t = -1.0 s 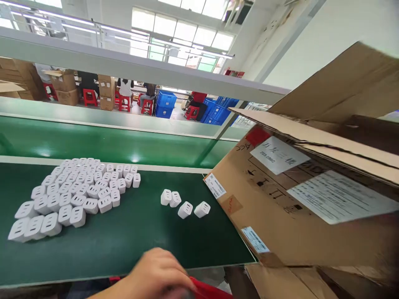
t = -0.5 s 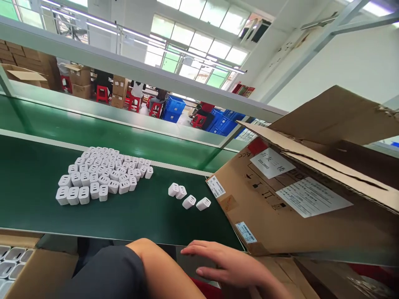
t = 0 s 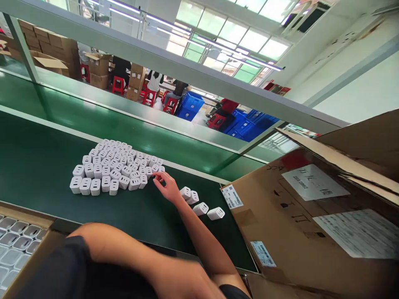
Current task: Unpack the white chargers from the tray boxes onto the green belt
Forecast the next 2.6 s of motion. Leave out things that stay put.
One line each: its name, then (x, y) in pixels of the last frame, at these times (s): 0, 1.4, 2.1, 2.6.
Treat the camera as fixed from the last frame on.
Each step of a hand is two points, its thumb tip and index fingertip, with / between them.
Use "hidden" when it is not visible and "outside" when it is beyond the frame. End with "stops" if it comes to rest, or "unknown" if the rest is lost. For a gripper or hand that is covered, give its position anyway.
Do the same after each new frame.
white charger: (155, 169) (159, 175) (162, 188) (160, 191)
white charger: (161, 172) (165, 177) (166, 186) (164, 196)
left hand: outside (162, 196)/(167, 195) (162, 197)/(166, 186) (158, 196)/(168, 184)
right hand: (155, 180)/(153, 175) (161, 177)/(164, 175) (165, 199)/(167, 175) (163, 202)/(160, 186)

